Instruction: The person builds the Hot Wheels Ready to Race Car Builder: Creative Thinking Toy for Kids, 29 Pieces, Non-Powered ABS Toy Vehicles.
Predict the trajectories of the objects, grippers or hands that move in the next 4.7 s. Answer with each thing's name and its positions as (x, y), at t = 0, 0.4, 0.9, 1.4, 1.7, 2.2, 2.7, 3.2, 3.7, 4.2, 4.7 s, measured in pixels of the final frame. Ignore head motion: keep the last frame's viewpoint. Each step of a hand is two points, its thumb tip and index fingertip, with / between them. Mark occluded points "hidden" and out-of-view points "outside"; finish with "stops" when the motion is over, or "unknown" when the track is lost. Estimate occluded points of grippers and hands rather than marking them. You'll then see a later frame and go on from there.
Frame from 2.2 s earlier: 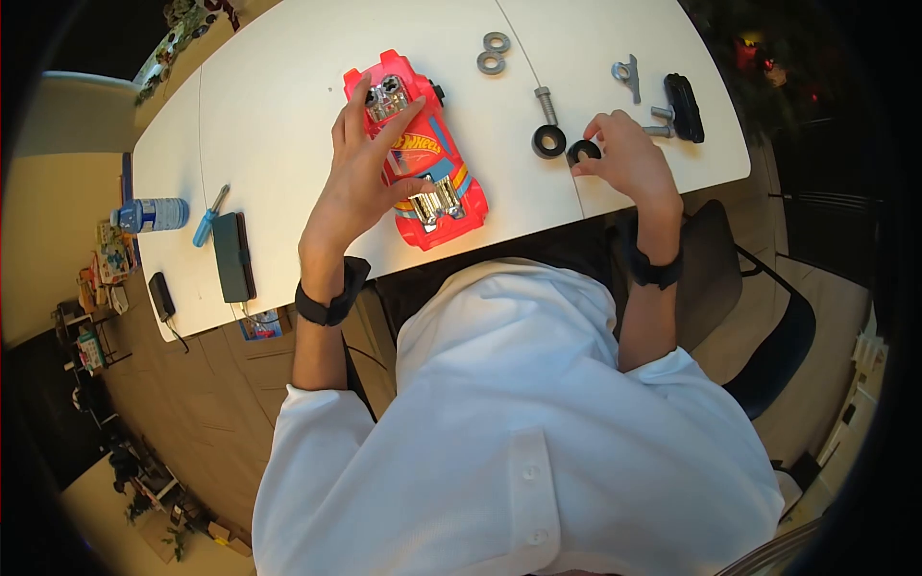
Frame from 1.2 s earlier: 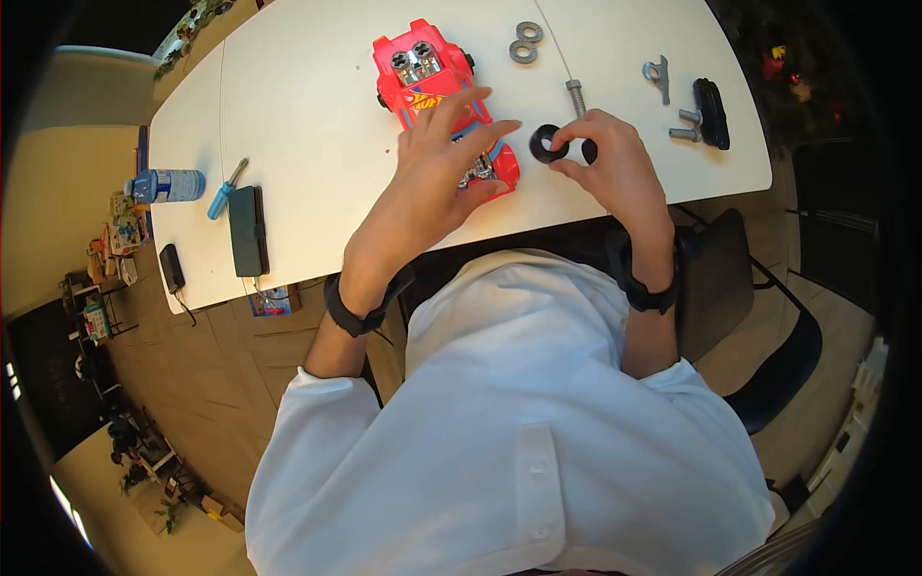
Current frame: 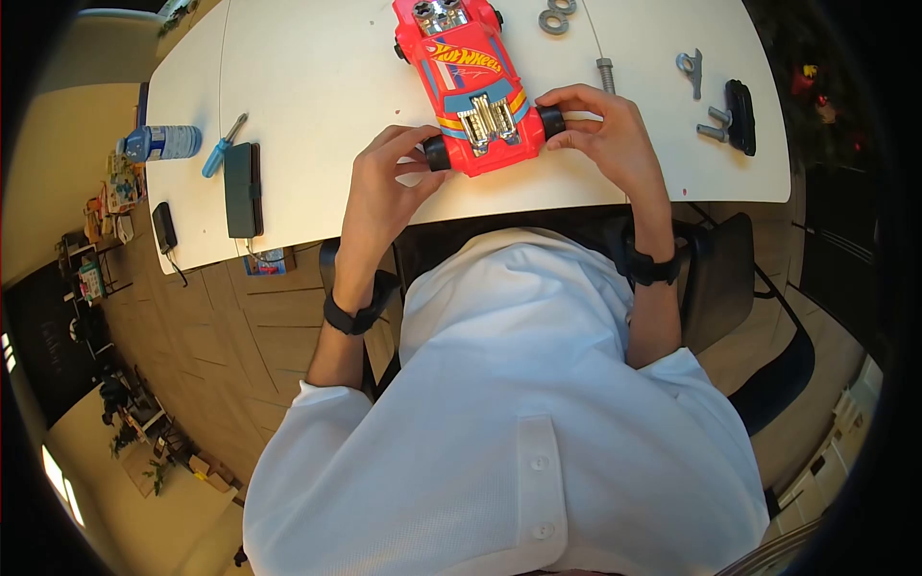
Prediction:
red Hot Wheels toy car: (468, 75) (470, 75) (476, 64) (482, 54) (479, 58) (478, 54) (483, 51) (484, 54) (495, 62) stops
black toy wheel: (436, 153) (429, 153) (436, 142) (448, 136) (437, 131) (435, 123) hidden hidden hidden hidden hidden
black toy wheel: (550, 121) (546, 121) (557, 115) (569, 109) (560, 118) (556, 129) (557, 122) (572, 122) (567, 115) hidden hidden
gray toy bolt: (712, 132) (712, 132) (712, 132) (712, 132) (712, 132) (712, 132) (712, 132) (712, 132) (712, 132) (700, 128) (643, 107)
left hand: (446, 172)/(439, 126) (458, 166)/(441, 119) (446, 132)/(436, 101) (463, 150)/(444, 88) (441, 122)/(445, 91) (432, 116)/(435, 100) (459, 117)/(456, 110) (450, 111)/(443, 112) (475, 133)/(466, 141) (486, 102)/(482, 89) (556, 121)/(569, 93)
right hand: (558, 130)/(545, 101) (551, 132)/(540, 100) (542, 136)/(543, 97) (564, 128)/(562, 80) (558, 133)/(555, 89) (551, 146)/(550, 105) (549, 135)/(558, 90) (567, 139)/(566, 100) (575, 129)/(557, 96) (713, 121)/(707, 98) (662, 115)/(666, 95)

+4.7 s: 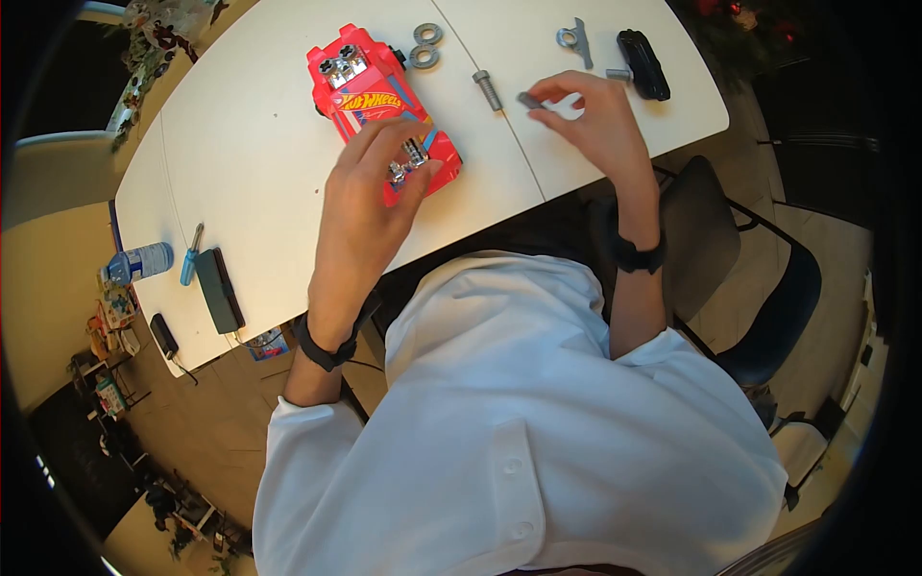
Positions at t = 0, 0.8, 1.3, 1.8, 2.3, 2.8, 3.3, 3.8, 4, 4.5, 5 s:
gray toy bolt: (488, 89) (493, 88) hidden hidden hidden (415, 147) (456, 146) (488, 147) (498, 147) (495, 136) (497, 130)
gray toy bolt: (532, 102) (333, 193) (326, 200) (329, 203) (334, 204) (321, 217) (343, 209) (344, 205) stops
gray wheel rim ring: (428, 35) (428, 35) (428, 35) (435, 37) (446, 62) (360, 178) (363, 198) (363, 192) (361, 193) stops
gray wheel rim ring: (424, 56) (424, 56) (424, 56) (424, 56) (454, 80) (379, 197) (464, 140) stops
left hand: (425, 162)/(426, 132) (339, 195)/(335, 184) (350, 182)/(332, 199) (357, 182)/(338, 200) (357, 184)/(339, 199) (355, 187)/(346, 166) (377, 213)/(357, 197) (382, 203)/(361, 179) (379, 205)/(360, 177) (373, 204)/(356, 174) (371, 200)/(351, 176)
right hand: (546, 104)/(542, 82) (492, 93)/(480, 79) (532, 60)/(512, 47) (434, 56)/(424, 36) (460, 66)/(454, 54) (388, 182)/(371, 169) (474, 128)/(458, 115) (469, 128)/(453, 116) (468, 147)/(456, 128) (457, 158)/(439, 121) (454, 154)/(439, 126)

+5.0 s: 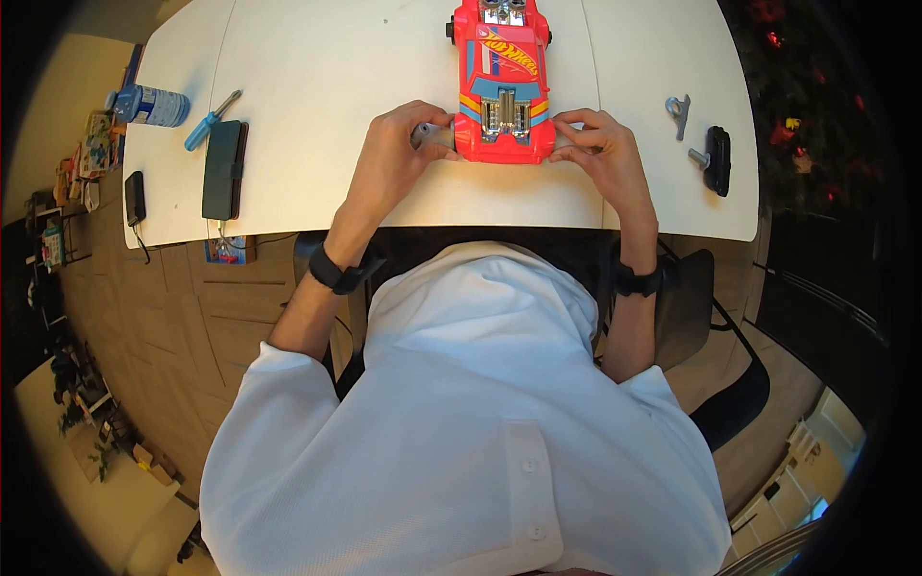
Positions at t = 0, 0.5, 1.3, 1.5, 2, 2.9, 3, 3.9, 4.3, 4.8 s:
gray toy bolt: (597, 149) (602, 145) (557, 142) (554, 144) (557, 143) (557, 139) (556, 142) stops
gray toy bolt: (422, 134) (405, 127) (438, 135) (434, 136) (442, 142) (443, 136) (445, 138) (448, 139) (444, 144) hidden
left hand: (456, 150)/(447, 117) (389, 131)/(413, 105) (431, 140)/(439, 116) (434, 134)/(444, 106) (424, 125)/(422, 113) (429, 145)/(432, 118) (439, 145)/(444, 121) (431, 130)/(445, 109) (435, 131)/(446, 106) (442, 138)/(447, 116)
right hand: (551, 149)/(551, 118) (592, 139)/(591, 105) (559, 139)/(554, 121) (559, 136)/(552, 131) (572, 138)/(567, 129) (563, 145)/(559, 127) (557, 139)/(554, 121) (559, 148)/(554, 131) (555, 146)/(553, 131) (562, 149)/(557, 137)

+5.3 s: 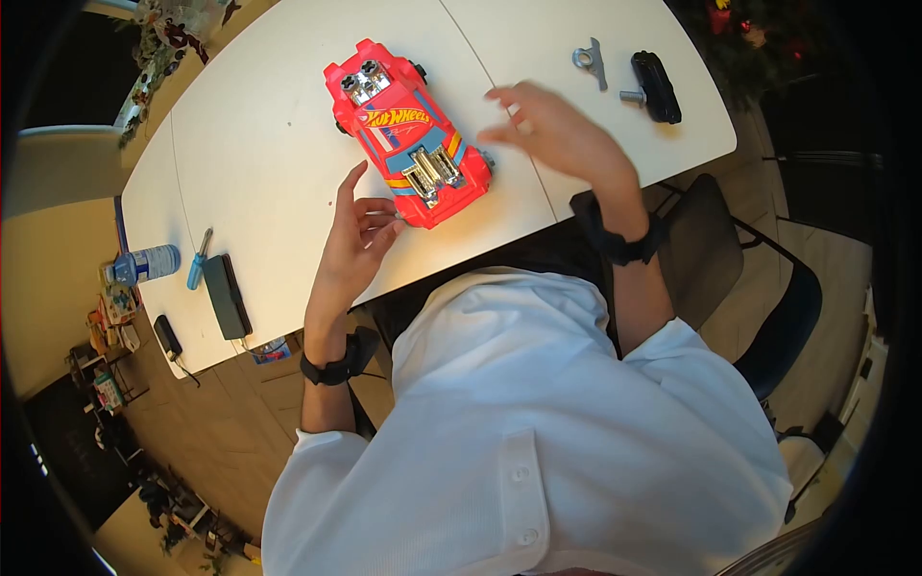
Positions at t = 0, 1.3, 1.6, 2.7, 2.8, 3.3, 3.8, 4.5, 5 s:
red Hot Wheels toy car: (406, 135) (392, 184) (384, 190) (374, 186) stops
black toy wheel: hidden (456, 140) (446, 143) (427, 134) (430, 131) (434, 128) (433, 129) (418, 131) (426, 139)
black toy wheel: hidden (460, 218) (456, 219) (446, 206) (447, 205) (449, 205) (450, 203) (444, 203) (451, 209)
gray toy bolt: (490, 163) (463, 234) (460, 235) (453, 220) (453, 219) (454, 219) (454, 217) (451, 217) (458, 222)
gray toy bolt: hidden (455, 126) (447, 129) (424, 120) (426, 118) (432, 114) (431, 116) (418, 118) (427, 124)
gray toy bolt: (632, 96) (632, 96) (632, 96) (632, 96) (626, 96) (627, 125) (593, 142) (433, 174) (448, 171)
gray wheel rim ring: hidden (464, 231) (466, 230) (457, 214) (456, 213) (455, 215) (456, 211) (465, 208) (473, 210)
gray bracket with ring: (589, 60) (589, 60) (573, 71) (449, 166) (453, 166) (456, 165) (455, 164) (457, 181) (460, 170)
left hand: (403, 225)/(371, 162) (401, 217)/(410, 155) (400, 222)/(401, 158) (389, 214)/(387, 152) (387, 213)/(388, 151) (390, 210)/(392, 147) (391, 209)/(392, 147) (391, 209)/(384, 149) (397, 216)/(396, 155)
right hand: (482, 142)/(495, 98) (552, 83)/(554, 58) (570, 74)/(563, 56) (616, 95)/(596, 70) (630, 94)/(615, 72) (641, 103)/(631, 83) (589, 153)/(589, 137) (457, 163)/(415, 162) (480, 148)/(479, 131)

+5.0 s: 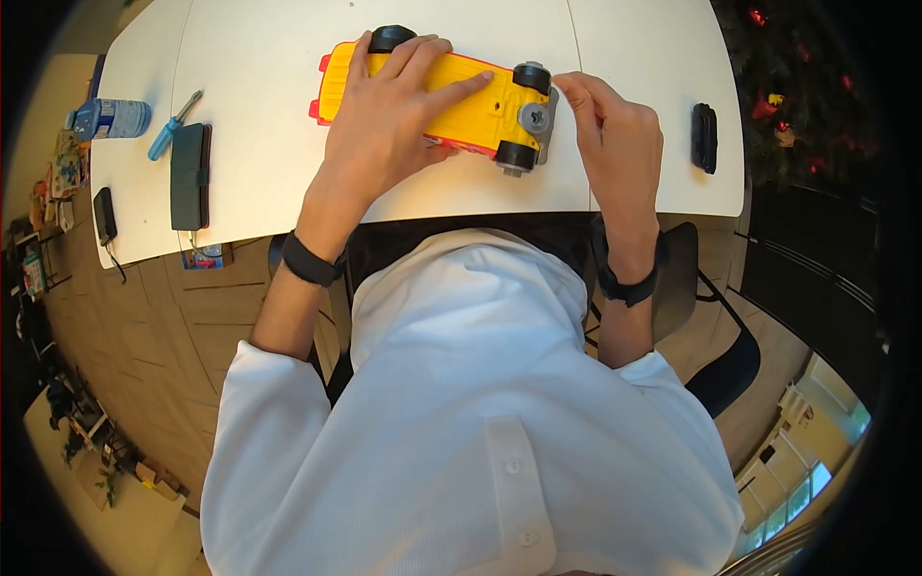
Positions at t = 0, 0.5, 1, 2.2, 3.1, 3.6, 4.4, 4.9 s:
red Hot Wheels toy car: (435, 99) (439, 92) (444, 94) (510, 67) (491, 96) (489, 103) (479, 101) (476, 102)
black toy wheel: (532, 78) (535, 71) (540, 67) hidden (535, 176) (510, 193) stops
black toy wheel: (516, 156) (520, 146) (536, 142) (592, 97) hidden hidden hidden hidden
gray toy bolt: (513, 171) (516, 164) (535, 160) (598, 95) hidden hidden hidden hidden
gray toy bolt: (534, 65) (539, 60) (542, 54) hidden (531, 182) (505, 198) stops
gray wheel rim ring: hidden hidden hidden hidden (533, 178) (506, 196) stops
gray wheel rim ring: (513, 167) (518, 159) (536, 154) (594, 96) hidden hidden hidden hidden
left hand: (447, 140)/(489, 78) (453, 126)/(492, 66) (465, 130)/(497, 65) (480, 63)/outside (426, 60)/(410, 43) (419, 61)/(413, 44) (419, 63)/(407, 46) (394, 63)/(406, 44)
right hand: (570, 113)/(572, 96) (546, 119)/(533, 95) (547, 109)/(545, 87) (543, 114)/(590, 80) (541, 105)/(571, 87) (513, 155)/(567, 106) (513, 153)/(568, 91) (509, 154)/(562, 91)

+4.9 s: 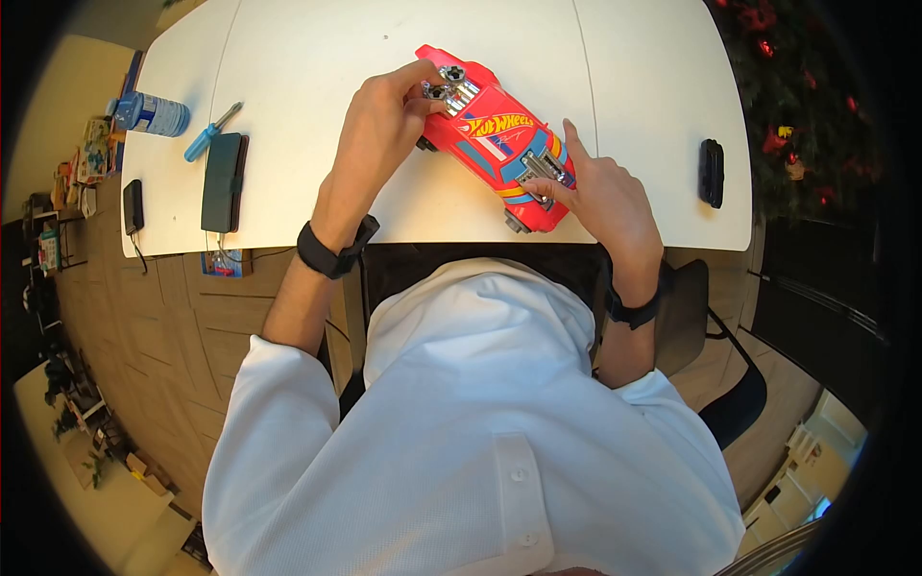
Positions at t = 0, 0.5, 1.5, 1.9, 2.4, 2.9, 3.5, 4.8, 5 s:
red Hot Wheels toy car: (494, 137) (494, 135) (497, 131) (498, 131) (495, 132) (497, 134) (497, 146) (500, 155) (499, 156)
black toy wheel: (517, 220) (514, 219) (516, 216) (514, 216) (513, 219) (515, 222) (513, 234) (520, 238) (522, 240)
gray toy bolt: (513, 225) (510, 222) (512, 219) (509, 219) (509, 223) (510, 226) (510, 237) (515, 241) (517, 244)
gray wheel rim ring: (514, 222) (511, 221) (514, 217) (511, 217) (510, 221) (512, 224) (512, 235) (517, 240) (518, 241)
left hand: (422, 97)/(433, 80) (430, 96)/(434, 82) (445, 87)/(432, 77) (446, 86)/(433, 73) (450, 95)/(434, 78) (445, 103)/(437, 77) (445, 113)/(441, 91) (445, 111)/(437, 109) (445, 109)/(431, 105)
right hand: (521, 186)/(574, 129) (520, 185)/(573, 127) (523, 180)/(575, 124) (524, 181)/(576, 132) (523, 182)/(577, 132) (526, 184)/(578, 131) (529, 200)/(575, 149) stops

